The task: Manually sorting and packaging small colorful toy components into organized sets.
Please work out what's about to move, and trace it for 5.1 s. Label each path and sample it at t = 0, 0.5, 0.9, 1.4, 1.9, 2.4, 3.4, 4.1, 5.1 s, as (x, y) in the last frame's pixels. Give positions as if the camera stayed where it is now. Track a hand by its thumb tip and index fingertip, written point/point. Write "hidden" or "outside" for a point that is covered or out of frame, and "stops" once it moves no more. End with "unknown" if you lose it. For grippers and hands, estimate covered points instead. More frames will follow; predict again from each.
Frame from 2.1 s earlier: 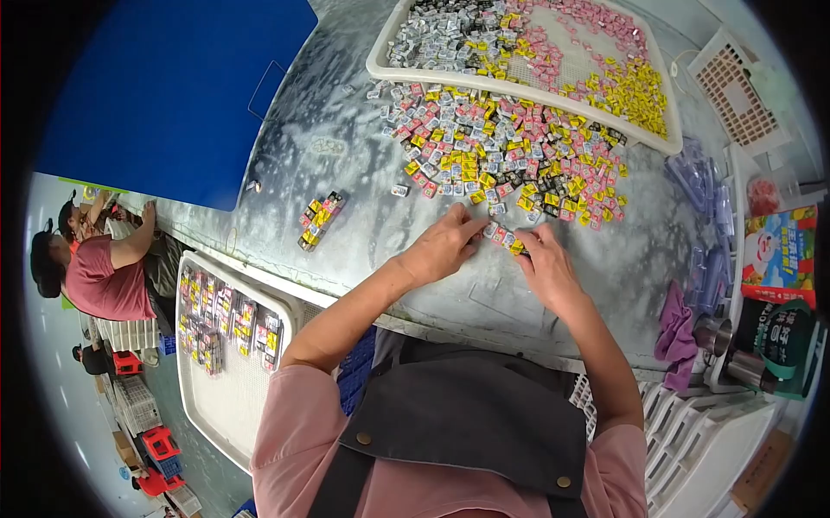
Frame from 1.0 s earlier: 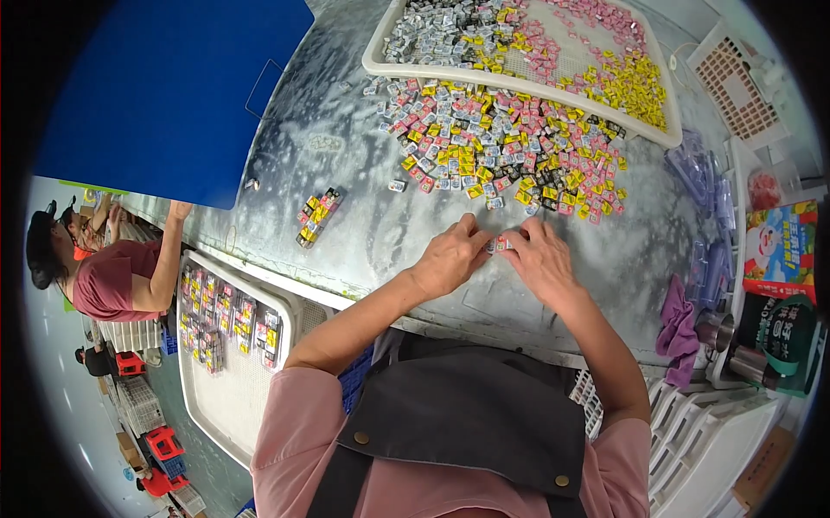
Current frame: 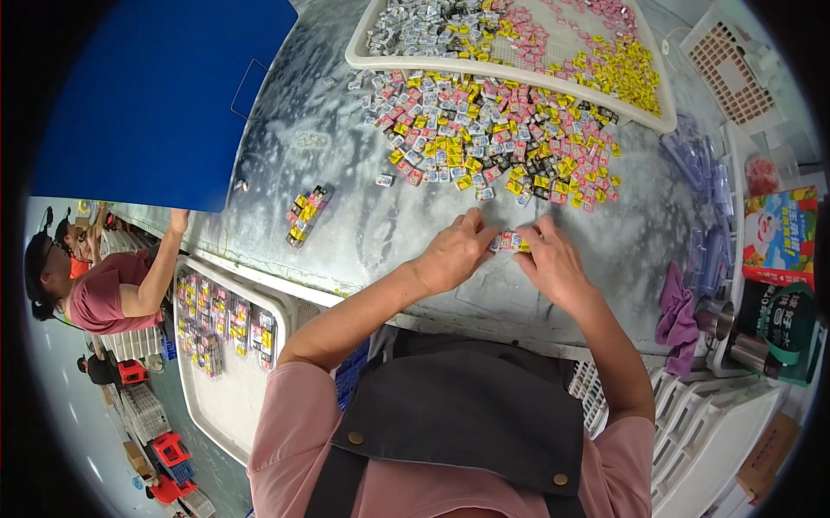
long row of colorful mini erasers: (506, 242) (506, 240) (509, 239) (508, 243) (509, 251) (502, 275) (501, 221) (494, 215) (493, 226)
left hand: (485, 253)/(494, 234) (491, 252)/(499, 230) (492, 249)/(499, 228) (494, 251)/(497, 232) (495, 260)/(498, 241) (481, 298)/(491, 263) (478, 239)/(482, 225) (455, 234)/(458, 218) (474, 235)/(487, 211)
right hand: (524, 252)/(523, 235) (519, 251)/(521, 235) (519, 251)/(525, 239) (517, 252)/(524, 240) (520, 259)/(527, 246) (536, 283)/(538, 274) (515, 247)/(522, 236) (513, 227)/(507, 205) (505, 208)/(497, 188)

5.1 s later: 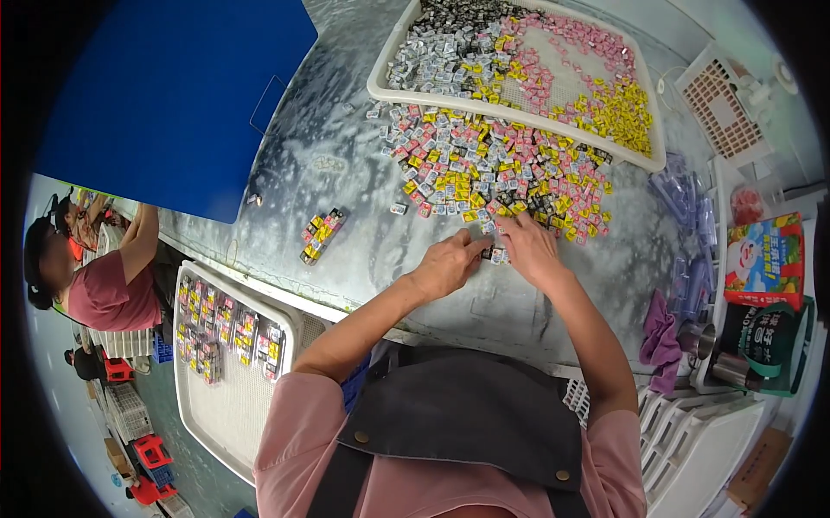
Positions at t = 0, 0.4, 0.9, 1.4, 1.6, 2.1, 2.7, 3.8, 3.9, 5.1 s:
long row of colorful mini erasers: (494, 255) (497, 255) (502, 257) (499, 259) (502, 260) (502, 259) (497, 258) (514, 260) (515, 260) (499, 257)
yellow mini eraser: hidden hidden hidden (534, 245) (527, 247) (532, 248) (530, 248) (546, 262) (546, 262) (514, 274)
left hand: (476, 263)/(489, 241) (479, 266)/(487, 241) (482, 269)/(487, 245) (479, 271)/(484, 245) (479, 272)/(484, 245) (480, 270)/(483, 242) (480, 269)/(480, 241) (518, 273)/(527, 248) (513, 276)/(523, 247) (488, 292)/(490, 280)
right hand: (505, 239)/(499, 220) (523, 256)/(524, 246) (521, 263)/(528, 254) (531, 274)/(534, 257) (534, 266)/(533, 252) (541, 256)/(542, 248) (533, 253)/(529, 238) (549, 266)/(548, 254) (549, 266)/(549, 255) (514, 280)/(526, 271)

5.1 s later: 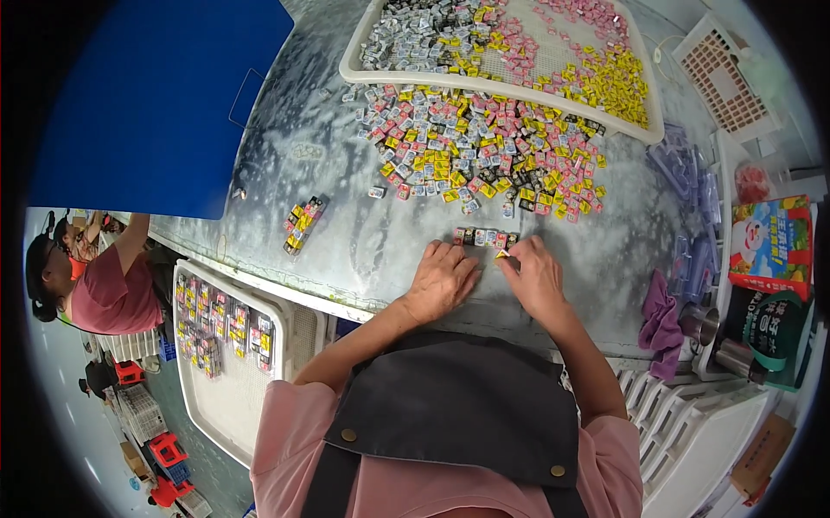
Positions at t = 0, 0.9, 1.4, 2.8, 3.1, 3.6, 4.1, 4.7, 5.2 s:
long row of colorful mini erasers: (485, 237) (493, 238) (491, 234) (490, 235) (490, 236) (491, 285) (492, 281) (486, 277) (486, 276)
yellow mini eraser: (502, 255) (521, 240) (516, 242) hidden hidden hidden (515, 294) hidden hidden
black mini eraser: (512, 240) (511, 241) (507, 241) hidden hidden hidden (506, 291) hidden hidden
left hand: (474, 275)/(475, 262) (457, 253)/(460, 230) (462, 244)/(470, 223) (477, 244)/(481, 223) (478, 245)/(482, 225) (476, 293)/(483, 271) (459, 291)/(473, 267) (459, 289)/(473, 269) (464, 281)/(473, 262)
right hand: (502, 261)/(515, 252) (523, 252)/(530, 234) (511, 252)/(509, 229) (500, 247)/(497, 229) (498, 245)/(498, 230) (497, 296)/(497, 282) (513, 303)/(513, 287) (495, 299)/(495, 270) (495, 300)/(493, 272)

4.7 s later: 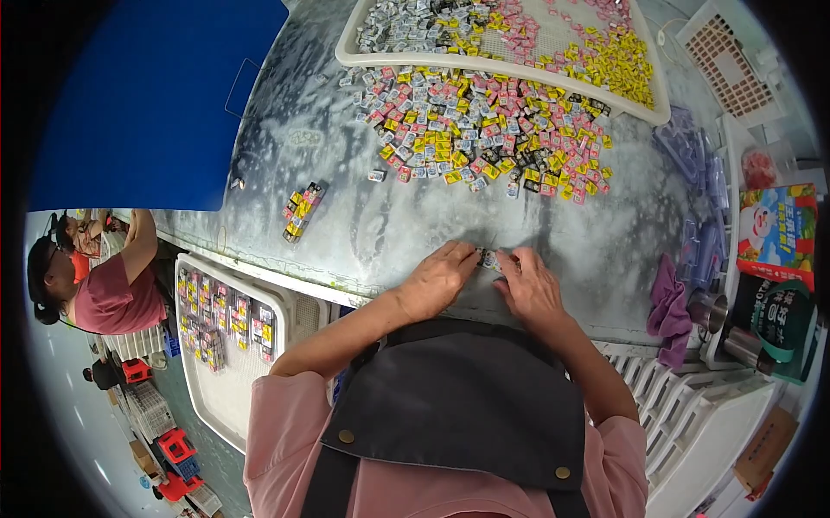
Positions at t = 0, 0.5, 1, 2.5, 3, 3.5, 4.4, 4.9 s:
left hand: (464, 273)/(478, 253) (468, 265)/(477, 246) (464, 264)/(476, 239) (488, 300)/(500, 252) (484, 299)/(491, 249) (477, 192)/(485, 165) (458, 219)/(466, 193) (442, 212)/(444, 192)
right hand: (500, 284)/(500, 254) (500, 284)/(498, 256) (501, 284)/(500, 255) (510, 270)/(513, 254) (496, 300)/(502, 257) (503, 183)/(489, 160) (487, 214)/(487, 197) (495, 213)/(493, 197)

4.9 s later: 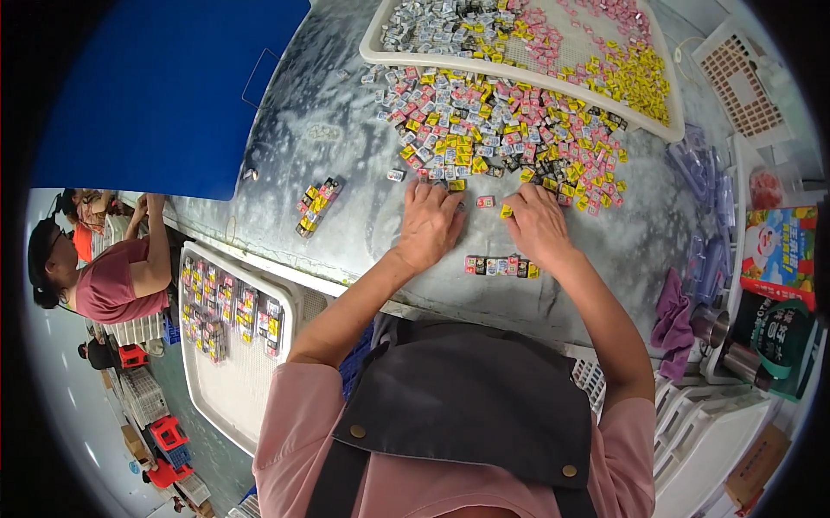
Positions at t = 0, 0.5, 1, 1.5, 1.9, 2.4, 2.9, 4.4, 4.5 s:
short row of colorful mini erasers: (485, 203) (485, 202) (493, 213) (493, 213) (499, 233) (505, 242) (502, 254) stops
left hand: (458, 215)/(461, 195) (462, 212)/(468, 192) (470, 224)/(483, 207) (479, 226)/(485, 205) (484, 237)/(489, 224) (484, 241)/(483, 226) (488, 265)/(495, 247) (493, 304)/(510, 260) (489, 295)/(501, 253)
right hand: (510, 218)/(508, 202) (508, 215)/(509, 203) (508, 224)/(509, 208) (496, 220)/(500, 207) (497, 243)/(504, 230) (512, 251)/(516, 239) (510, 261)/(508, 245) (552, 270)/(558, 255) (550, 270)/(553, 262)

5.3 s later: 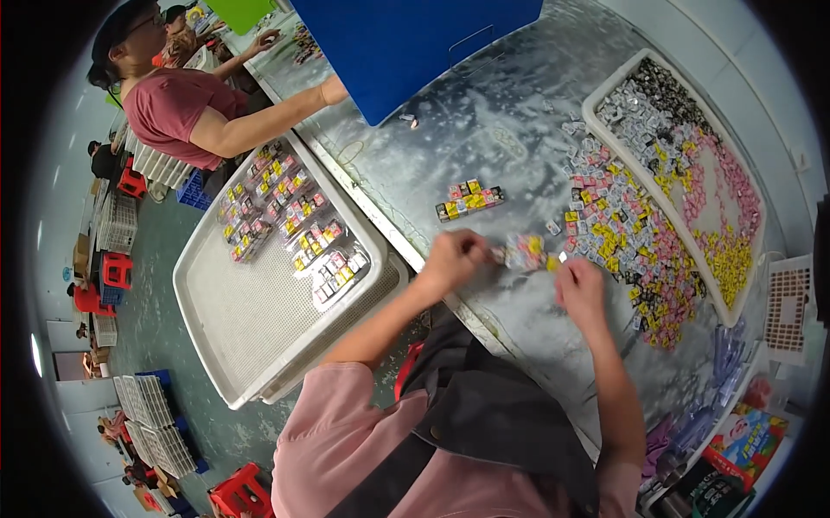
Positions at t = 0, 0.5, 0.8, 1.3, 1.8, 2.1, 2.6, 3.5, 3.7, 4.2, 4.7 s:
long row of colorful mini erasers: (524, 260) (471, 202) (476, 187) (485, 195) (485, 206) stops
short row of colorful mini erasers: (524, 245) (466, 185) (470, 186) (479, 188) stops
clear plastic blister tray: (524, 255) (469, 198) (475, 189) (484, 196) (481, 203) stops
clear plastic blister tray: hidden hidden hidden hidden hidden (683, 409) (681, 392) (680, 391) (684, 399) (573, 344) (579, 344)
yellow mini eraser: (551, 262) (498, 193) hidden hidden hidden hidden hidden hidden hidden hidden hidden
black mini eraser: (535, 260) (490, 196) hidden hidden hidden hidden hidden hidden hidden hidden hidden
left hand: (478, 248)/(482, 249) (436, 204)/(436, 206) (469, 236)/(468, 195) (472, 241)/(476, 202) (575, 289)/(586, 248) (584, 299)/(593, 260) (578, 292)/(589, 256) (579, 292)/(590, 256) (581, 296)/(591, 259) (581, 295)/(592, 260) (611, 318)/(630, 312)
right hand: (559, 267)/(560, 272) (507, 194)/(512, 199) (478, 220)/(483, 191) (569, 259)/(595, 237) (658, 341)/(674, 336) (673, 410)/(677, 412) (668, 400)/(674, 397) (669, 400)/(671, 396) (680, 405)/(681, 405) (564, 369)/(567, 361) (623, 329)/(632, 322)

